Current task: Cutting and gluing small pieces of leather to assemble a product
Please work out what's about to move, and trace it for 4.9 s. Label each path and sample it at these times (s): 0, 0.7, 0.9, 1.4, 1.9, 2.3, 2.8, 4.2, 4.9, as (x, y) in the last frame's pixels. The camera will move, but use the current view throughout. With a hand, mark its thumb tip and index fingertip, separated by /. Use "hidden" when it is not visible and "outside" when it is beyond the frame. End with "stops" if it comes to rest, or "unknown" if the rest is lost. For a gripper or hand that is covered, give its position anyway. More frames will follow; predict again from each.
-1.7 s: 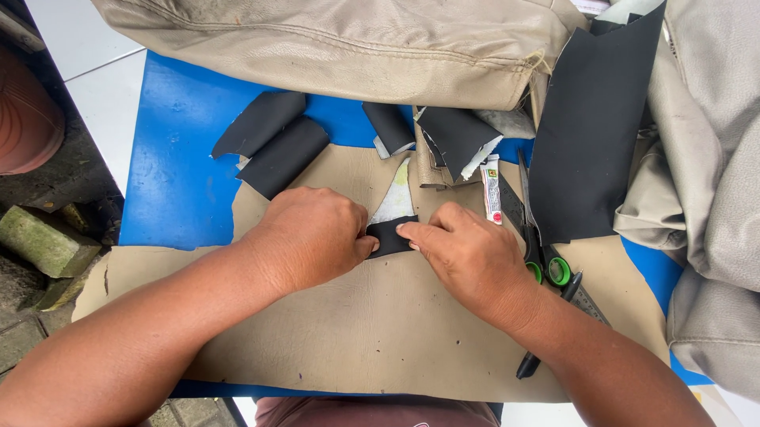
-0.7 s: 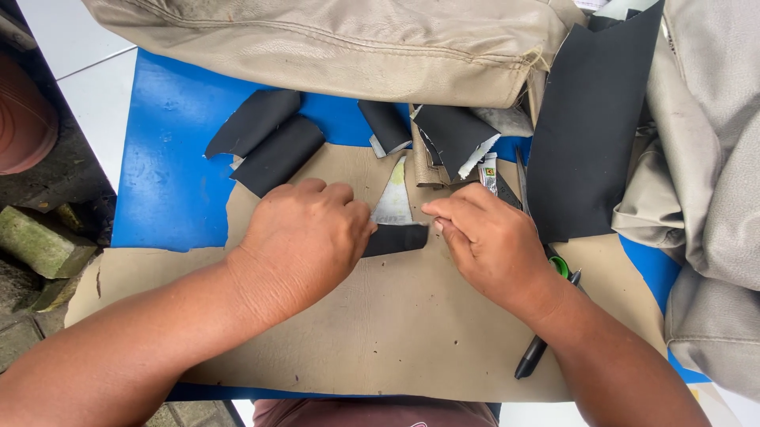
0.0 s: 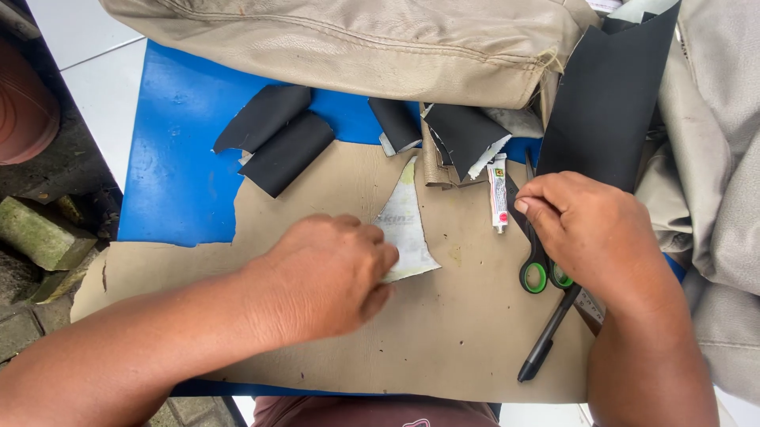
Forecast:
small tapered black leather piece with white backing: (404, 231) (404, 235) (397, 246) (403, 238) (398, 247) (394, 251) (394, 243) (400, 237) (397, 228)
white glue tube: (499, 192) (477, 213) (424, 233) (455, 223) (409, 217) (379, 229) (383, 224) (408, 230) (412, 216)
left hand: (389, 290)/(366, 274) (374, 261)/(364, 232) (369, 252)/(361, 230) (368, 250)/(369, 222) (372, 251)/(369, 223) (372, 251)/(372, 219) (370, 250)/(370, 220) (370, 225)/(378, 218) (383, 242)/(372, 216)
right hand: (528, 202)/(521, 206) (457, 228)/(466, 204) (410, 237)/(411, 220) (446, 232)/(448, 211) (410, 225)/(414, 205) (395, 224)/(396, 215) (409, 220)/(402, 214) (448, 290)/(445, 263) (425, 241)/(442, 247)

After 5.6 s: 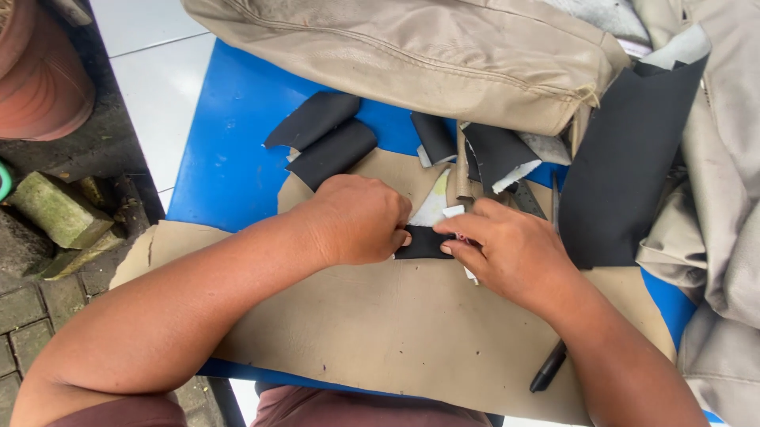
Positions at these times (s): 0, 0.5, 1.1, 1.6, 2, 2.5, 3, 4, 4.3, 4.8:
small tapered black leather piece with white backing: (423, 235) (429, 230) (431, 220) (450, 229) (430, 241) (424, 241) (430, 243) (442, 231) (442, 232) (444, 237)
white glue tube: (462, 238) (462, 238) (462, 238) (462, 238) (462, 238) (462, 238) (462, 238) (462, 238) (472, 233) (486, 225)
left hand: (407, 233)/(391, 232) (406, 237)/(389, 234) (397, 245)/(396, 241) (427, 214)/(415, 204) (417, 210)/(407, 189) (417, 196)/(420, 186) (420, 215)/(440, 203) (430, 234)/(457, 200) (431, 234)/(455, 187) (439, 238)/(444, 232)
right hand: (453, 245)/(441, 229) (505, 215)/(489, 201) (433, 251)/(430, 241) (496, 216)/(468, 213) (475, 220)/(456, 221) (445, 258)/(447, 251) (447, 249)/(459, 252) (457, 243)/(458, 218) (455, 240)/(450, 207) (459, 243)/(456, 215)

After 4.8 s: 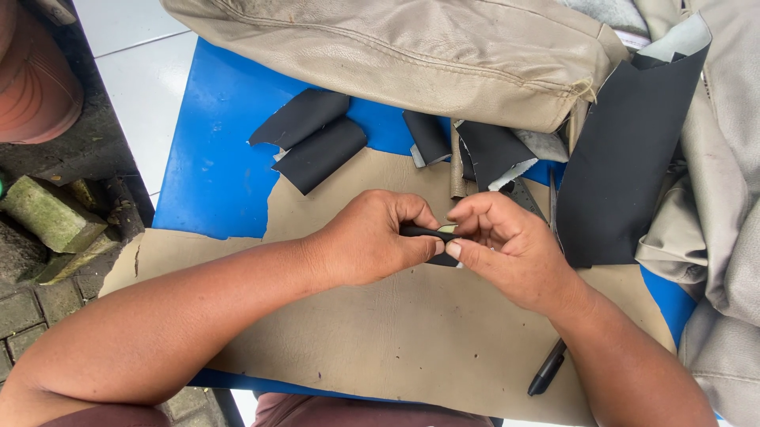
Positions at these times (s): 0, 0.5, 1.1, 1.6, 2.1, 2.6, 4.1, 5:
small tapered black leather piece with white backing: (437, 242) (435, 238) (439, 245) (440, 249) (441, 252) (441, 252) (456, 220) (473, 202)
white glue tube: (482, 220) (490, 223) (501, 239) (483, 252) (488, 252) (495, 239) (448, 248) (448, 248)
left hand: (431, 243)/(437, 237) (431, 233)/(441, 229) (434, 237)/(446, 229) (427, 241)/(440, 232) (429, 243)/(440, 236) (429, 245)/(438, 237) (449, 233)/(460, 177) (442, 220)/(436, 142)
right hand: (452, 247)/(449, 219) (509, 251)/(508, 243) (483, 240)/(488, 222) (470, 236)/(456, 237) (472, 232)/(454, 228) (475, 230)/(467, 229) (468, 235)/(457, 224) (489, 221)/(484, 212)

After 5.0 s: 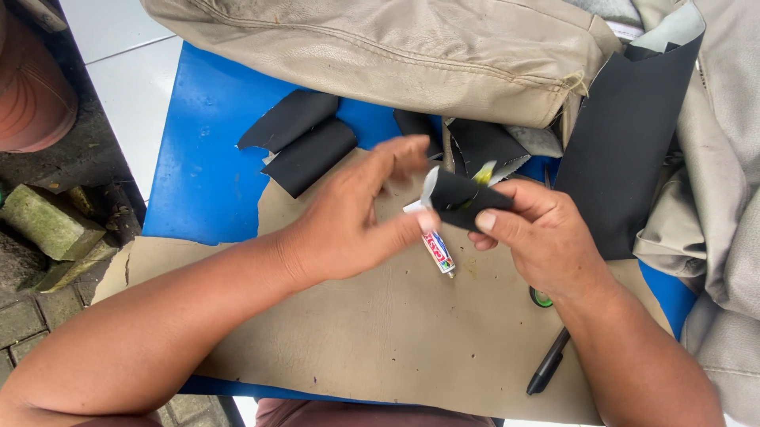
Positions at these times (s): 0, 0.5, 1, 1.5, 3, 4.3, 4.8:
small tapered black leather piece with white backing: (465, 199) (445, 214) (443, 209) (442, 206) (446, 210) (415, 156) (440, 203)
white glue tube: (433, 243) (433, 243) (433, 243) (433, 243) (433, 243) (433, 243) (440, 282)
left hand: (430, 220)/(423, 141) (420, 195)/(426, 223) (412, 183)/(413, 213) (414, 190)/(379, 221) (416, 195)/(403, 225) (395, 164)/(397, 181) (422, 202)/(422, 223)
right hand: (481, 219)/(477, 209) (460, 238)/(460, 186) (453, 297)/(504, 183) (533, 207)/(508, 155) (464, 240)/(451, 197) (460, 255)/(462, 227) (474, 292)/(471, 276)

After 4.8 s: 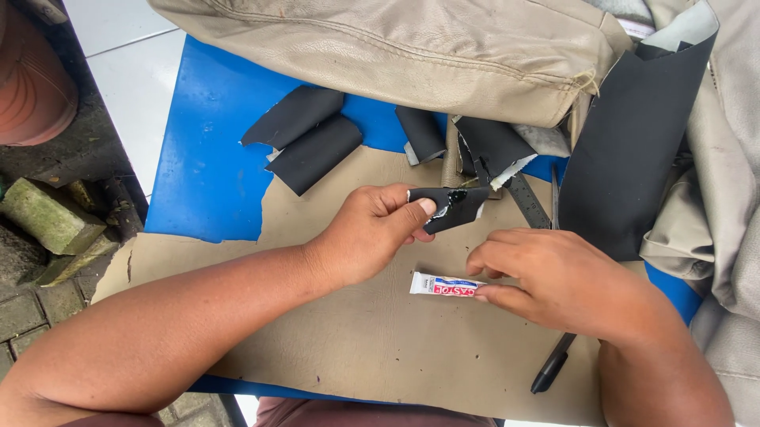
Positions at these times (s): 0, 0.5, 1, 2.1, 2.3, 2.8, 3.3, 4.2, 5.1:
small tapered black leather piece with white backing: (448, 205) (454, 268) (465, 267) (410, 224) (404, 223) (428, 206) (413, 163) (460, 225) (437, 238)
small tan leather patch: (483, 190) (483, 190) (481, 186) (423, 195) (424, 203) (517, 266) (512, 156) stops
left hand: (430, 204)/(430, 225) (437, 261)/(412, 279) (437, 261)/(433, 281) (404, 207)/(404, 222) (396, 205)/(409, 219) (398, 192)/(408, 206) (382, 162)/(398, 171) (424, 221)/(455, 217) (440, 216)/(408, 237)
right hand: (480, 295)/(477, 279) (518, 185)/(519, 180) (493, 186)/(492, 188) (440, 231)/(449, 243) (446, 236)/(448, 249) (506, 265)/(506, 260) (557, 142)/(565, 140) (493, 211)/(478, 201) (477, 226)/(460, 224)

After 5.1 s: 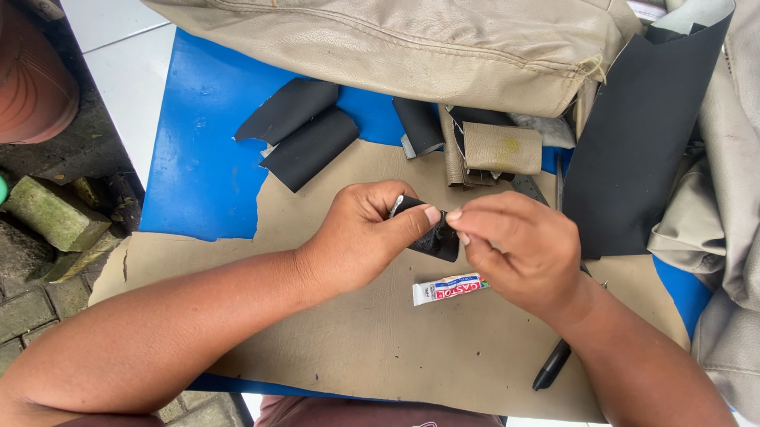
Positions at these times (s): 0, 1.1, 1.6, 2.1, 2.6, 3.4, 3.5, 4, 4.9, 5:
small tapered black leather piece with white backing: (432, 234) (433, 218) (443, 183) (411, 184) (409, 180) (388, 156) (388, 156) (388, 156) (388, 156) hidden
small tan leather patch: (502, 148) (502, 148) (502, 148) (501, 154) (504, 149) (448, 218) (467, 171) (470, 162) hidden hidden
large black leather sheet with white backing: (634, 138) (634, 138) (634, 138) (634, 138) (634, 138) (634, 138) (634, 138) (656, 102) (640, 341) hidden
left hand: (435, 211)/(402, 233) (430, 199)/(403, 222) (405, 167)/(401, 124) (390, 150)/(404, 135) (375, 156)/(397, 132) (422, 201)/(435, 182) (398, 153)/(411, 136) (420, 185)/(431, 184) (451, 294)/(401, 298) (396, 264)/(400, 253)
right hand: (473, 221)/(455, 220) (488, 241)/(468, 222) (465, 203)/(487, 167) (534, 160)/(543, 139) (534, 157)/(550, 141) (485, 214)/(481, 169) (507, 182)/(515, 140) (579, 144)/(618, 115) outside (666, 189)/(678, 145)

